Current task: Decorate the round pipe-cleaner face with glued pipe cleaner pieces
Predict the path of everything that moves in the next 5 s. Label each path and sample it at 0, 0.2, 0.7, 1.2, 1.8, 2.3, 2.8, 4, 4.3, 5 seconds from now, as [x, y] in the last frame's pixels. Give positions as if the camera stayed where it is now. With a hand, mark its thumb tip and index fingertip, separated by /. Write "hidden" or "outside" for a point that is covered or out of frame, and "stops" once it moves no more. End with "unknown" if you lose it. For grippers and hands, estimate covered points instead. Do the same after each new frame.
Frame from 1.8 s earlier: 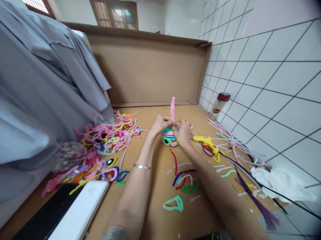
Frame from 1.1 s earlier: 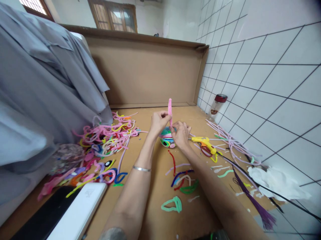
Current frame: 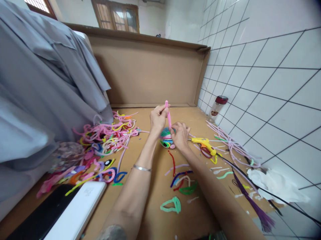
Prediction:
left hand: [168, 108]/[171, 108] [169, 106]/[170, 111] [169, 104]/[171, 105] [170, 103]/[171, 105] [169, 101]/[171, 103] [166, 100]/[167, 100] [153, 129]/[154, 127] [163, 138]/[161, 133] [164, 137]/[161, 133] [168, 129]/[160, 127]
right hand: [170, 128]/[168, 130] [170, 128]/[168, 130] [170, 128]/[168, 131] [170, 128]/[168, 131] [171, 128]/[169, 131] [171, 127]/[170, 129] [171, 124]/[172, 125] [175, 139]/[175, 132] [175, 140]/[176, 133] [175, 142]/[177, 135]

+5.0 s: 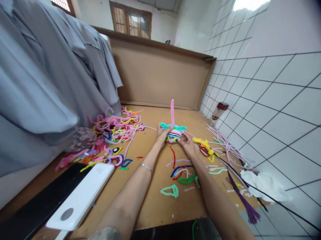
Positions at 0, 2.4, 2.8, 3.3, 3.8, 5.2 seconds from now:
right hand: [177, 139]/[179, 133] [190, 126]/[190, 125] [189, 136]/[185, 134] [179, 135]/[179, 129] [181, 137]/[180, 134] [216, 168]/[217, 165]

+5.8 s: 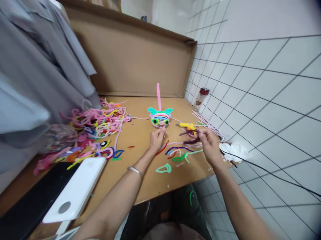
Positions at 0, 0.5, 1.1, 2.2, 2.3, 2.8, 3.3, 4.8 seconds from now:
purple tassel with black loop: [191, 141] [166, 137] [171, 151] stops
purple tassel: [192, 134] [163, 131] [167, 136] [171, 132] [169, 133] [167, 138] [165, 137] [171, 124]
right hand: [198, 133]/[197, 137] [164, 126]/[165, 128] [166, 130]/[163, 129] [167, 131]/[165, 132] [166, 134]/[163, 135] [168, 127]/[166, 127] [166, 130]/[164, 132] [169, 114]/[171, 114]

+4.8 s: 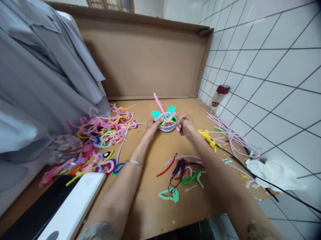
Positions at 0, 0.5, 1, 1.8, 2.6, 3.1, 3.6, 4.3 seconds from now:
round pipe-cleaner face with green ears and pink stalk: [167, 121] [171, 126] [173, 127] [172, 127] [169, 126] stops
purple tassel: [181, 131] [185, 139] [174, 137] [160, 134] hidden hidden [178, 144] hidden
left hand: [164, 118]/[162, 120] [170, 129]/[167, 122] [157, 119]/[159, 117] [160, 132]/[164, 132] [160, 127]/[161, 126] [156, 129]/[158, 128] [176, 142]/[177, 138] [165, 135]/[164, 133]
right hand: [179, 120]/[181, 119] [184, 126]/[184, 126] [174, 130]/[177, 121] [172, 131]/[175, 121] [171, 132]/[172, 122] [187, 123]/[178, 118] [183, 129]/[174, 122] [172, 135]/[171, 138]

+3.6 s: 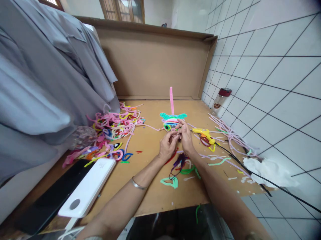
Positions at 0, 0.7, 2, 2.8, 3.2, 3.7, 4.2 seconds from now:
yellow hot glue gun: [205, 134] [205, 134] [205, 134] [205, 134] [200, 130] [202, 132] [194, 123]
purple tassel: [179, 139] hidden hidden hidden hidden hidden [168, 146]
left hand: [178, 136]/[178, 133] [168, 130]/[167, 129] [175, 133]/[176, 138] [180, 134]/[180, 139] [177, 133]/[176, 137] [175, 133]/[174, 136] [168, 129]/[167, 133]
right hand: [183, 125]/[176, 119] [174, 130]/[173, 133] [176, 131]/[177, 133] [179, 131]/[181, 135] [200, 128]/[204, 129] [201, 133]/[206, 136] [190, 127]/[194, 129]

